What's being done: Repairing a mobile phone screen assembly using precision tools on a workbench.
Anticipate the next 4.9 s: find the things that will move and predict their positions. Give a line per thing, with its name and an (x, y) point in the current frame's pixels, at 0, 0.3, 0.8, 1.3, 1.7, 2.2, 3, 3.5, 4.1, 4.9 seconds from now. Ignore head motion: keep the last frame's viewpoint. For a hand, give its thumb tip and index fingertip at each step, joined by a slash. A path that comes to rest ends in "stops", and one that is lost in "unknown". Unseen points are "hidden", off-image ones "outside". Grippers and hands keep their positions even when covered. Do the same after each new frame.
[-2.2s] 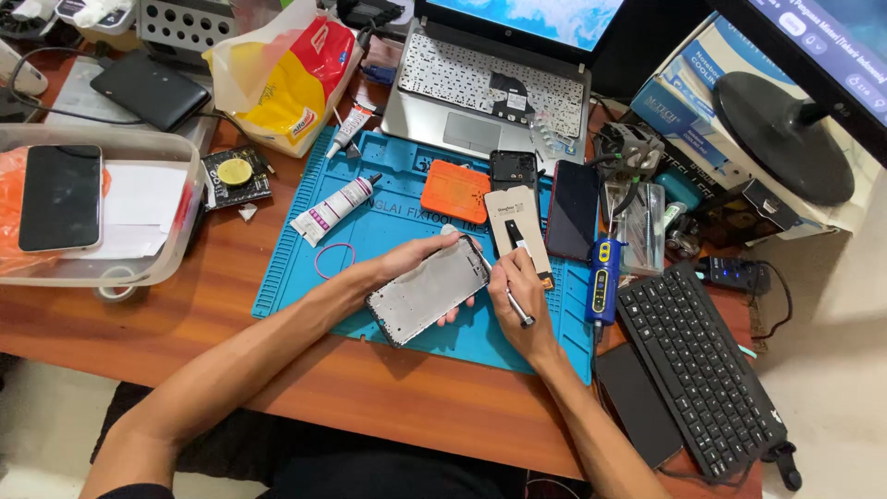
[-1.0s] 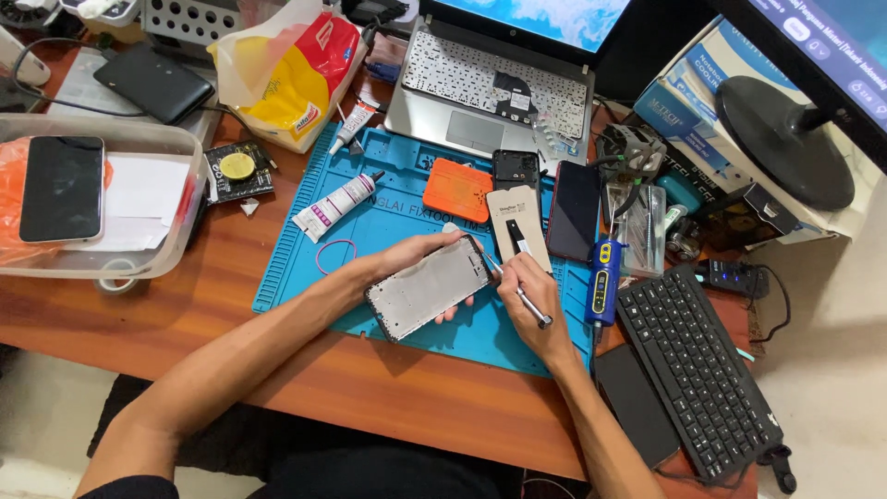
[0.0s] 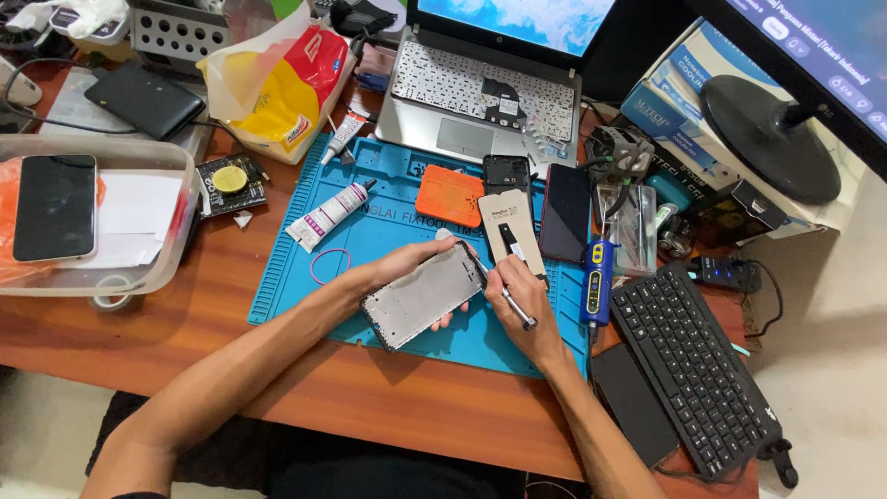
phone frame with gray metal plate: (424, 294) (423, 295) (422, 294) (424, 296) (423, 295) (423, 294) (422, 294) (427, 304) (423, 304) (426, 312)
silver precision screwdriver: (506, 295) (503, 296) (508, 299) (506, 302) (505, 302) (503, 299) (503, 297) (515, 301) (526, 305) (510, 289)
left hand: (459, 230)/(474, 305) (458, 231)/(472, 304) (456, 231)/(473, 303) (459, 231)/(475, 302) (457, 230)/(474, 302) (458, 230)/(475, 302) (458, 231)/(473, 303) (458, 236)/(477, 314) (456, 238)/(474, 315) (471, 271)/(488, 305)
right hand: (492, 271)/(491, 292) (489, 273)/(493, 296) (493, 276)/(490, 295) (489, 276)/(492, 297) (490, 278)/(490, 296) (489, 275)/(489, 295) (488, 275)/(493, 299) (517, 281)/(498, 278) (509, 311)/(493, 290) (478, 274)/(479, 292)

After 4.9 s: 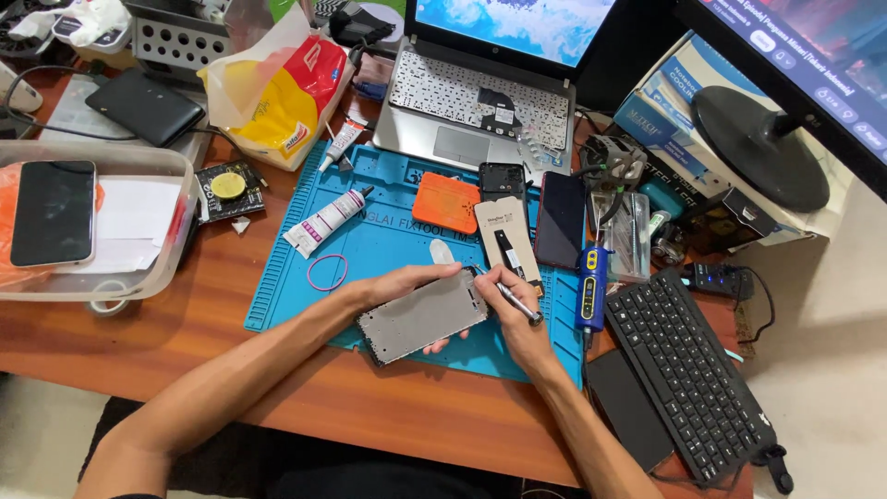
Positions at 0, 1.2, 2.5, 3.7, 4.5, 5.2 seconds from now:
left hand: (467, 276)/(484, 310) (458, 258)/(483, 319) (474, 278)/(477, 331) (468, 272)/(476, 329) stops

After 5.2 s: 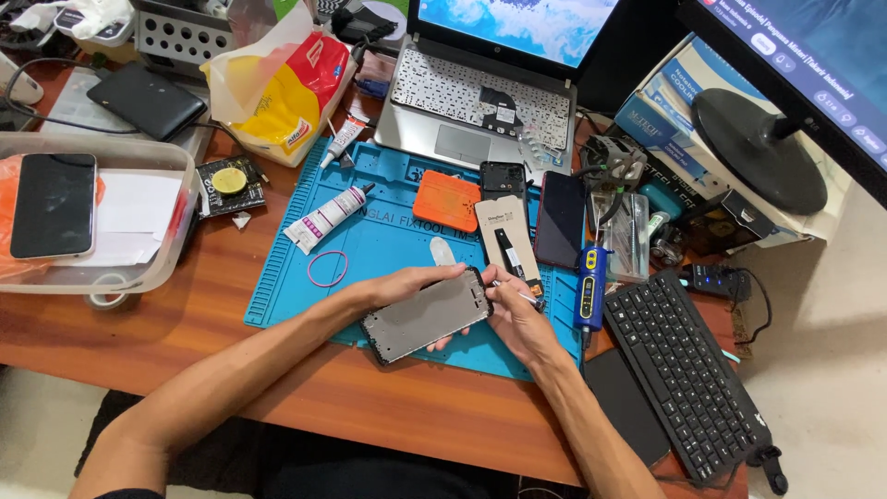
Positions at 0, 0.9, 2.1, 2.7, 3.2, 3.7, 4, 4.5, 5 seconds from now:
left hand: (465, 263)/(476, 323) (472, 263)/(480, 324) (471, 272)/(475, 324) (466, 260)/(474, 326) (470, 261)/(473, 323) (471, 260)/(482, 310) (474, 262)/(484, 306) (466, 262)/(478, 316) (461, 258)/(473, 321)

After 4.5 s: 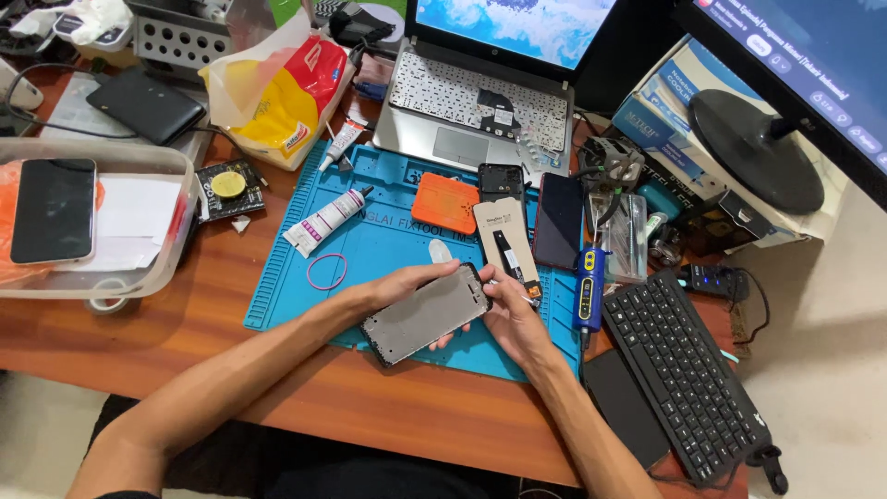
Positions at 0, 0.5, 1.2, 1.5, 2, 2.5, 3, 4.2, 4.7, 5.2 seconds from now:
phone frame with gray metal plate: (425, 315) (424, 314) (426, 313) (427, 313) (424, 312) (427, 310) (445, 252) (422, 236) (411, 235) (409, 235)
silver precision screwdriver: (514, 292) (512, 292) (509, 292) (512, 292) (510, 291) (511, 291) (536, 290) (508, 303) (493, 304) (489, 298)
left hand: (465, 265)/(477, 319) (459, 262)/(472, 324) (463, 264)/(473, 316) (463, 265)/(473, 317) (459, 254)/(473, 313) (444, 240)/(481, 288) (408, 203)/(465, 240) (450, 260)/(464, 253) (459, 255)/(427, 234) (467, 251)/(441, 234)
right hand: (480, 286)/(475, 274) (480, 296)/(475, 276) (477, 276)/(473, 275) (476, 281)/(475, 276) (480, 291)/(475, 274) (481, 276)/(480, 282) (507, 261)/(504, 261) (501, 272)/(481, 268) (476, 281)/(477, 278) (476, 275)/(473, 288)

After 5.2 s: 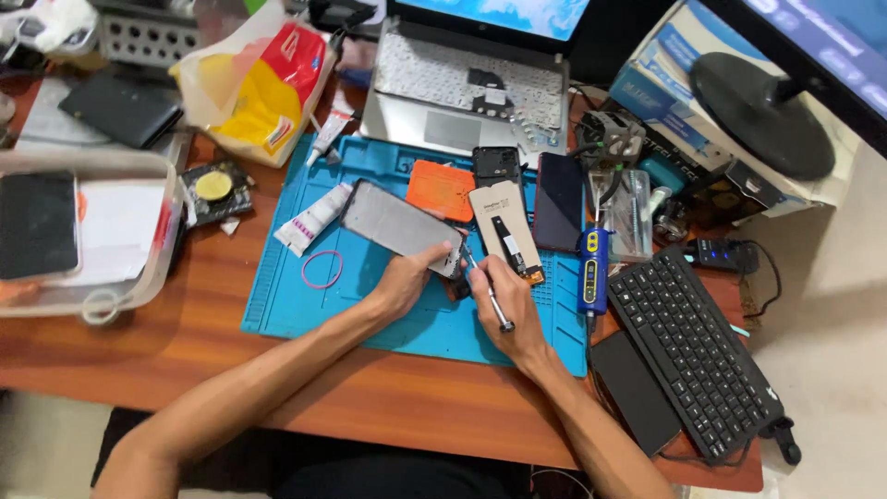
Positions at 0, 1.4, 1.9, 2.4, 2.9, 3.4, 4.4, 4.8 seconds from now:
silver precision screwdriver: (489, 291) (473, 296) (473, 297) (474, 296) (486, 295) (468, 297) stops
left hand: (464, 242)/(437, 225) (451, 263)/(449, 269) (448, 267)/(448, 256) (449, 267)/(445, 256) (449, 253)/(438, 242) (456, 250)/(435, 233) (449, 250)/(458, 245) (454, 242)/(474, 250)
right hand: (474, 269)/(472, 281) (465, 275)/(469, 289) (463, 277)/(469, 290) (462, 276)/(469, 290) (477, 274)/(473, 268) (466, 283)/(452, 272) (491, 270)/(482, 258) (566, 255)/(596, 230)

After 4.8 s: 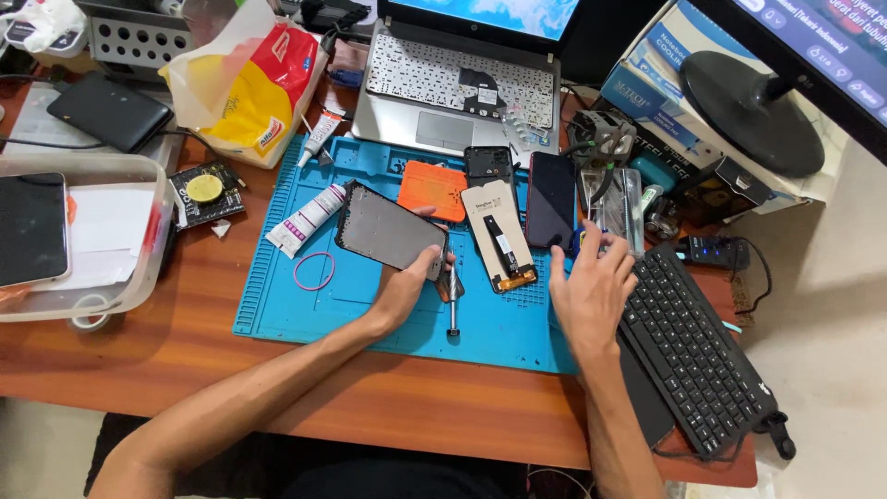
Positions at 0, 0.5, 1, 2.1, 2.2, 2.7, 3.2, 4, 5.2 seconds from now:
phone frame with gray metal plate: (391, 231) (396, 225) (400, 198) (448, 141) (450, 144) (453, 143) (451, 142) (444, 143) (445, 136)
blue and yellow electric rotary tool: (582, 266) (586, 266) (586, 251) (519, 274) stops
left hand: (445, 240)/(466, 248) (441, 237)/(459, 250) (450, 233)/(440, 219) (433, 109)/(481, 135) (434, 107)/(480, 151) (438, 104)/(483, 152) (435, 97)/(483, 140) (420, 100)/(476, 130) (414, 113)/(470, 121)
right hand: (558, 253)/(588, 226) (571, 261)/(605, 240) (569, 258)/(601, 235) (503, 282)/(516, 266) (500, 283)/(510, 262) (501, 286)/(507, 269) stops

